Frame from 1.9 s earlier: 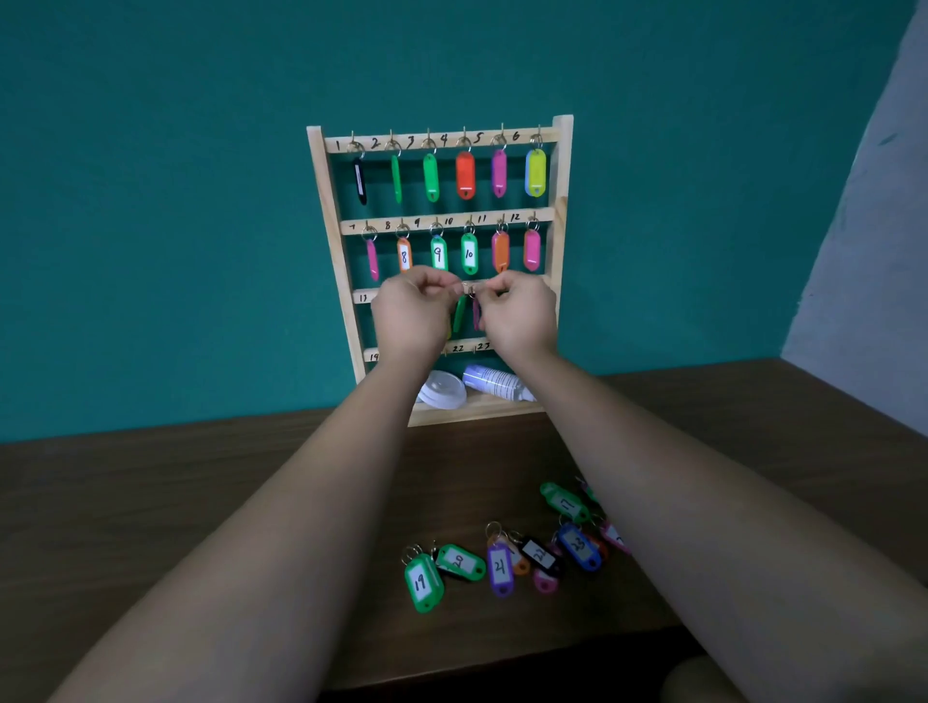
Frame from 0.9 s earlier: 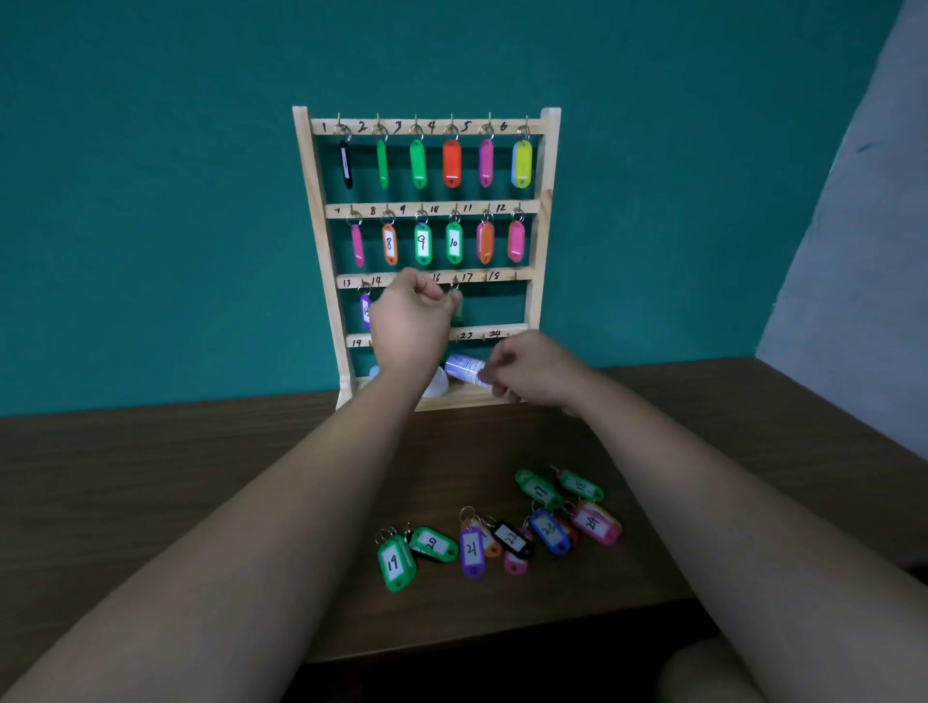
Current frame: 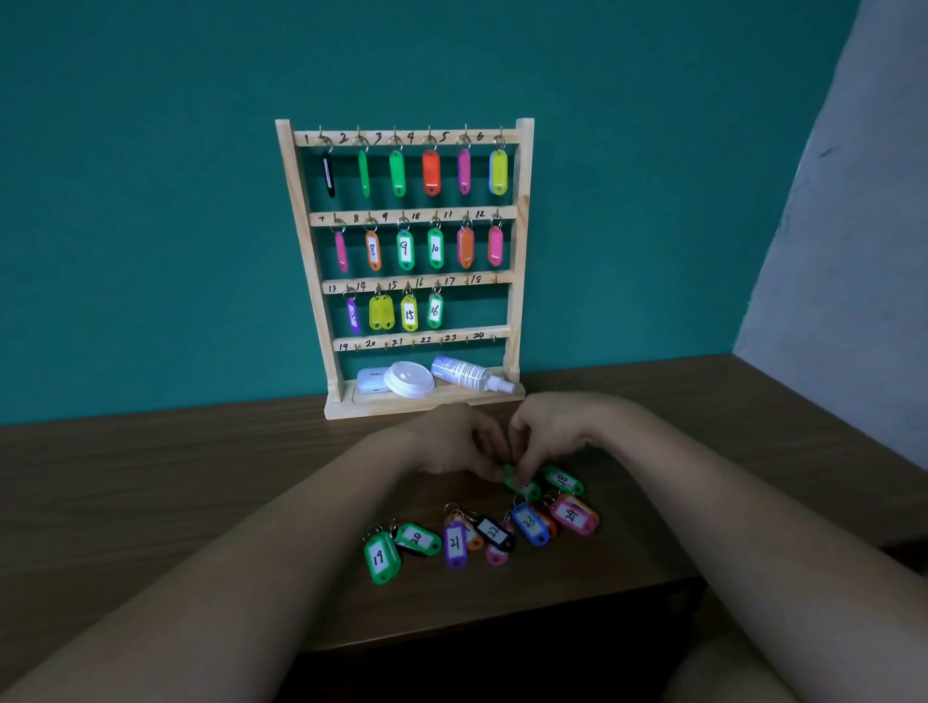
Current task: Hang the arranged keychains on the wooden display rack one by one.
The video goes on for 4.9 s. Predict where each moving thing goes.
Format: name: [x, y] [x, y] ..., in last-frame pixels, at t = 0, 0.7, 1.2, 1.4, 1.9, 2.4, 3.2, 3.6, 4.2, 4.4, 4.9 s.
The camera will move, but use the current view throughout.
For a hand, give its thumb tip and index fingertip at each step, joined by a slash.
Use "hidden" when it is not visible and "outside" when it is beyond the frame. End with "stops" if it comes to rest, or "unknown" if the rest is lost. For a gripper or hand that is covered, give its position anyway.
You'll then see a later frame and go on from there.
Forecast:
green key tag 17: [523, 486] [512, 454] [508, 410] [506, 408] [502, 407] [498, 349] [472, 299] [475, 302] [465, 305] stops
green key tag 17: hidden [495, 454] [489, 423] [492, 407] [477, 398] [460, 376] [465, 389] [459, 371] [439, 378] [447, 379] [474, 306]
left hand: [501, 477]/[504, 457] [487, 431]/[488, 430] [476, 401]/[478, 401] [478, 394]/[478, 391] [464, 397]/[462, 382] [440, 371]/[439, 358] [448, 380]/[448, 368] [432, 364]/[436, 350] [428, 346]/[417, 324] [431, 346]/[415, 325] [431, 365]/[426, 355]
right hand: [514, 482]/[517, 461] [497, 446]/[503, 443] [495, 394]/[495, 396] [494, 396]/[489, 389] [487, 392]/[492, 383] [492, 333]/[502, 324] [485, 280]/[478, 274] [487, 321]/[480, 304] [432, 352]/[436, 369] [433, 353]/[431, 369] [476, 284]/[467, 298]

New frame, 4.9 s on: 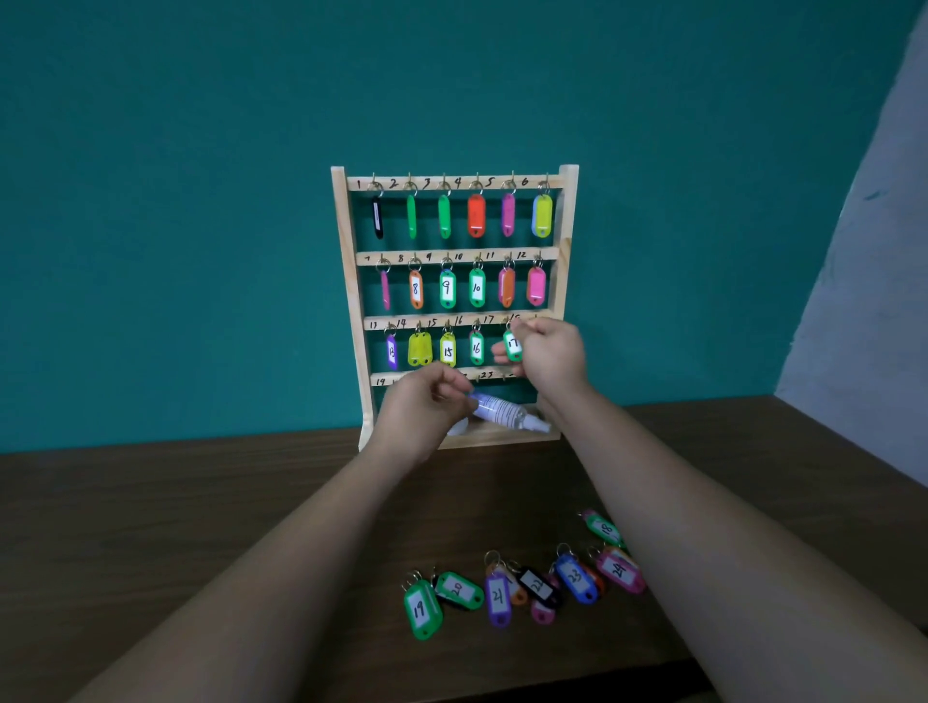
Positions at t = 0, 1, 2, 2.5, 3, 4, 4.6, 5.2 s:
green key tag 18: [602, 528] [602, 528] [613, 535] [612, 510] [600, 475] [572, 391] [545, 337] [536, 338]
pink key tag 18: hidden hidden hidden [601, 524] [594, 507] [553, 457] [536, 429] [516, 384]
left hand: [471, 405]/[466, 395] [465, 416]/[475, 418] [567, 509]/[569, 489] [576, 508]/[574, 498] [575, 494]/[564, 489] [530, 441]/[520, 440] [519, 416]/[501, 414] [497, 372]/[483, 377]
right hand: [516, 324]/[507, 337] [524, 323]/[514, 340] [597, 522]/[583, 497] [598, 511]/[579, 494] [586, 461]/[579, 456] [564, 376]/[557, 372] [547, 324]/[540, 317] [498, 352]/[496, 366]

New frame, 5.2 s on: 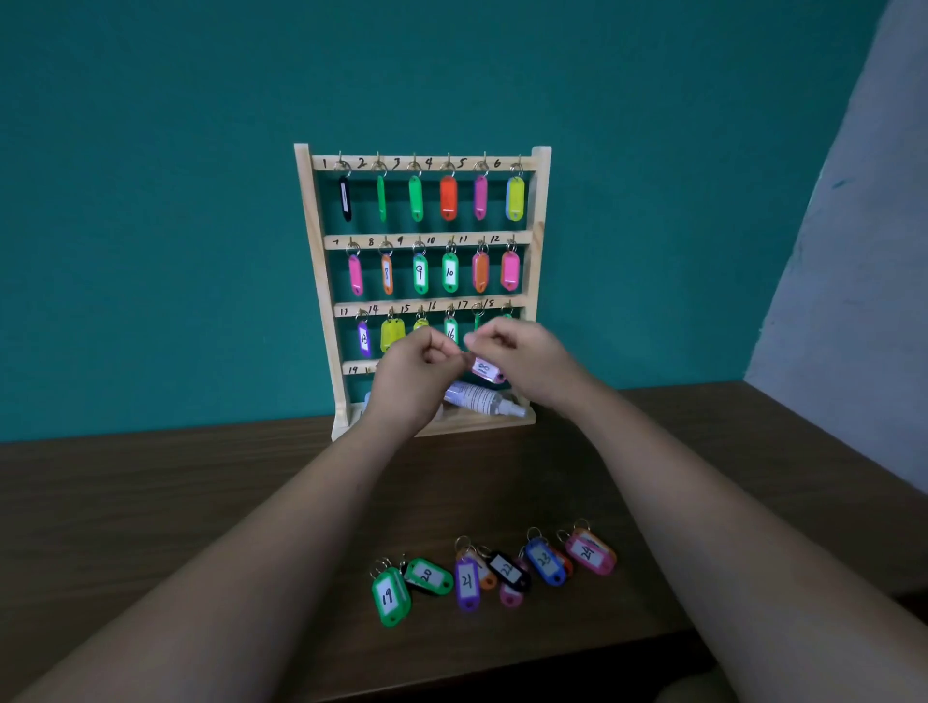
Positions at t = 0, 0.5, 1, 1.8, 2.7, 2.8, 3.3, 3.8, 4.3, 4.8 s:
pink key tag 18: [487, 370] [479, 360] [515, 316] [505, 329] stops
green key tag 19: [389, 597] [389, 597] [389, 597] [389, 597] [389, 597] [390, 597] [397, 579] [360, 528] [352, 457] [342, 421]
green key tag 19: hidden hidden hidden hidden hidden hidden [389, 583] [383, 521] [378, 455] [362, 426]
left hand: [469, 358]/[455, 363] [454, 345]/[449, 359] [427, 406]/[426, 413] [392, 492]/[393, 482] [374, 581]/[381, 551] [380, 573]/[383, 547] [376, 557]/[386, 538] [351, 491]/[365, 480] [347, 426]/[348, 413] [338, 399]/[328, 391]
right hand: [469, 337]/[469, 351] [475, 347]/[473, 355] [519, 304]/[511, 314] [509, 354]/[515, 375] [397, 561]/[393, 543] [395, 568]/[390, 553] [396, 553]/[384, 547] [368, 502]/[375, 501] [369, 430]/[362, 437] [359, 406]/[355, 413]

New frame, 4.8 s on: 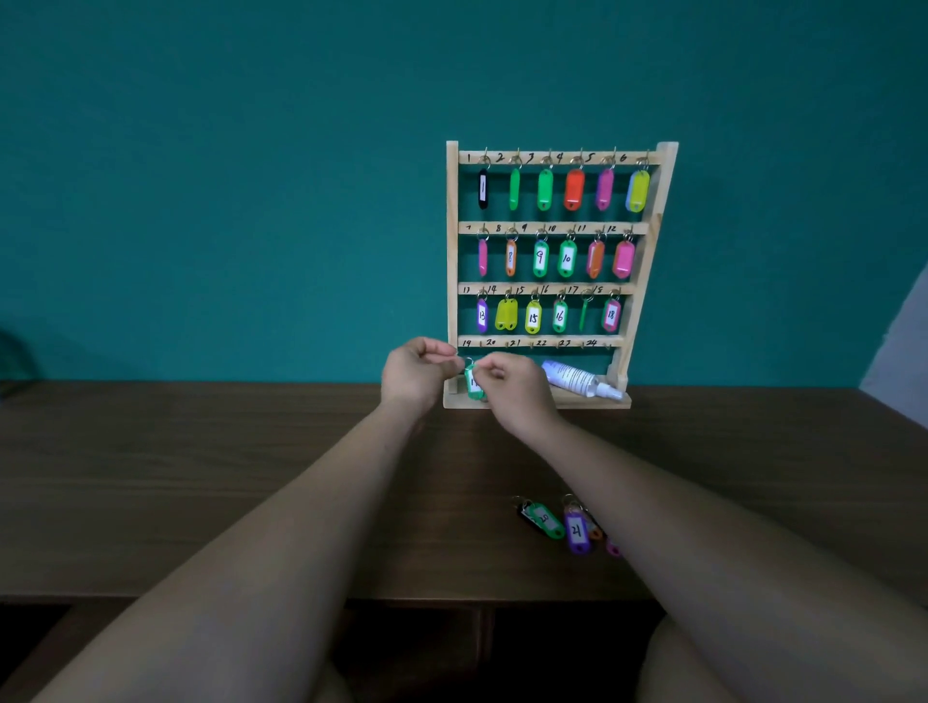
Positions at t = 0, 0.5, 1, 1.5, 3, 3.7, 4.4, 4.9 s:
green key tag 19: [474, 381] [484, 361] stops
green key tag 19: [480, 391] [480, 363] hidden hidden hidden hidden hidden hidden
green key tag 20: [544, 519] [544, 519] [544, 519] [544, 519] [540, 484] [509, 360] [512, 361] [517, 407]
black key tag 20: [529, 519] [529, 519] [529, 519] [529, 519] [508, 475] [498, 397] [500, 364] [507, 362]
left hand: [461, 365]/[453, 358] [474, 341]/[466, 338] [477, 374]/[473, 367] [505, 474]/[508, 465] [501, 453]/[506, 450] [486, 376]/[491, 383] [490, 339]/[499, 348] [491, 343]/[502, 351]
right hand: [477, 374]/[473, 380] [491, 354]/[484, 364] [505, 370]/[501, 381] [530, 480]/[524, 474] [529, 459]/[529, 458] [520, 348]/[519, 353] [517, 347]/[513, 353] [528, 348]/[520, 360]

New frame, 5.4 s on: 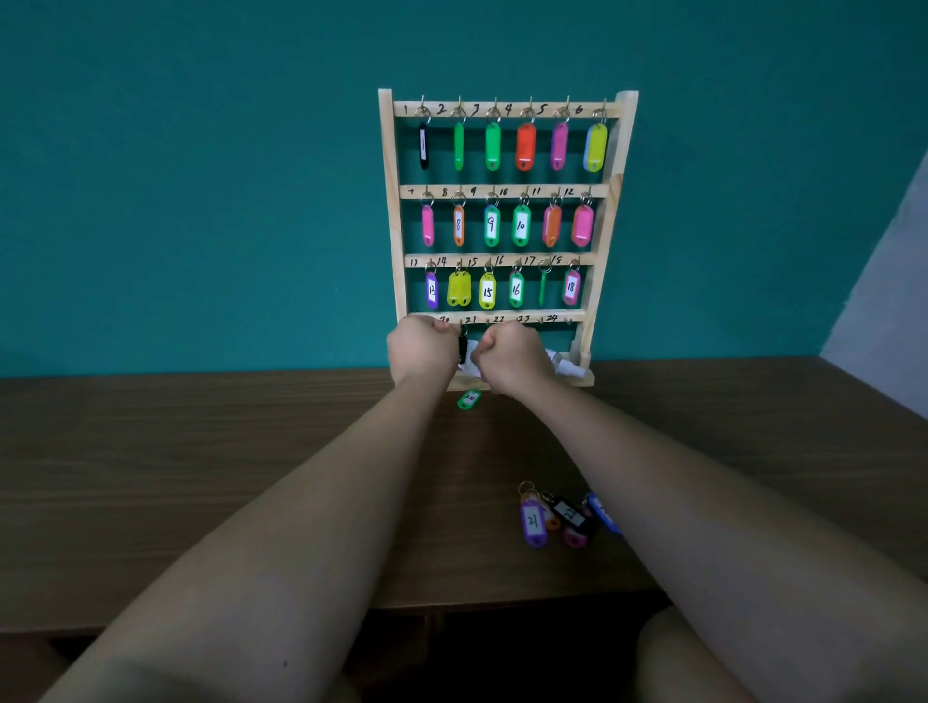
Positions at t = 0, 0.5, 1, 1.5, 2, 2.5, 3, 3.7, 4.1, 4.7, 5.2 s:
green key tag 20: [470, 399] [467, 398] [475, 367] [466, 334] [460, 345] stops
purple key tag 21: [534, 522] [534, 522] [534, 522] [534, 522] [534, 522] [534, 522] [534, 522] [527, 491] [511, 407] [487, 345] [490, 339]
orange key tag 21: [551, 517] [551, 517] [551, 517] [551, 517] [551, 517] [551, 517] [551, 517] [541, 516] [500, 449] [479, 361] [489, 339]
left hand: [445, 324]/[453, 338] [449, 325]/[456, 336] [453, 348]/[456, 362] [460, 345]/[466, 350] [456, 374]/[454, 379] [500, 427]/[503, 424] [516, 486]/[525, 473] [516, 484]/[518, 476] [491, 423]/[493, 418] [456, 340]/[465, 347] [477, 323]/[480, 325]
right hand: [485, 356]/[482, 368] [467, 396]/[480, 399] [482, 343]/[475, 354] [471, 322]/[462, 327] [476, 324]/[485, 348] [522, 420]/[515, 426] [540, 491]/[537, 474] [533, 460]/[539, 457] [525, 384]/[528, 387] [506, 319]/[499, 332] [506, 330]/[503, 345]

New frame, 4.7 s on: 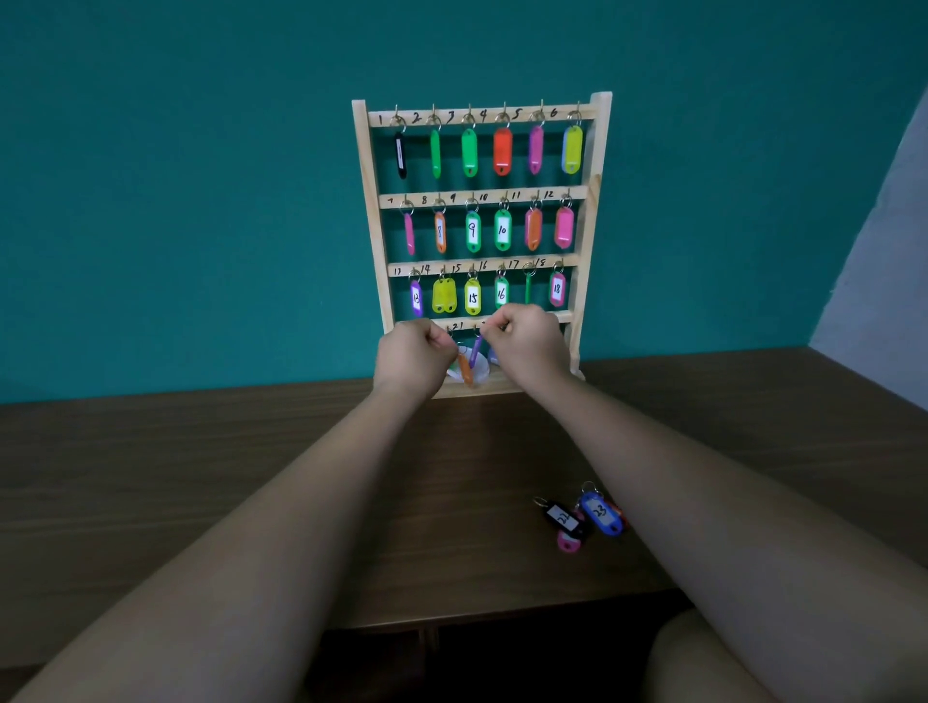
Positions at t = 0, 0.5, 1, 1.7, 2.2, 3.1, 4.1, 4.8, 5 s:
orange key tag 21: [465, 368] [475, 346] [476, 344] [480, 347] [480, 347] [480, 347] [480, 347] hidden hidden
black key tag 22: [564, 517] [564, 517] [564, 517] [564, 517] [564, 517] [543, 523] [505, 397] [494, 348] [498, 348]
pink key tag 22: [568, 542] [568, 542] [568, 542] [568, 542] [568, 542] [566, 510] [508, 365] [505, 345] [506, 343]
left hand: [443, 348]/[452, 354] [463, 329]/[467, 331] [457, 337]/[472, 344] [501, 388]/[495, 392] [525, 484]/[538, 476] [527, 499]/[540, 491] [487, 387]/[498, 384] [486, 321]/[478, 321] [489, 321]/[482, 321]
right hand: [492, 324]/[486, 337] [493, 335]/[490, 350] [502, 347]/[506, 363] [538, 451]/[541, 449] [583, 508]/[573, 492] [561, 472]/[562, 473] [518, 345]/[514, 349] [509, 320]/[502, 329] [515, 321]/[506, 336]

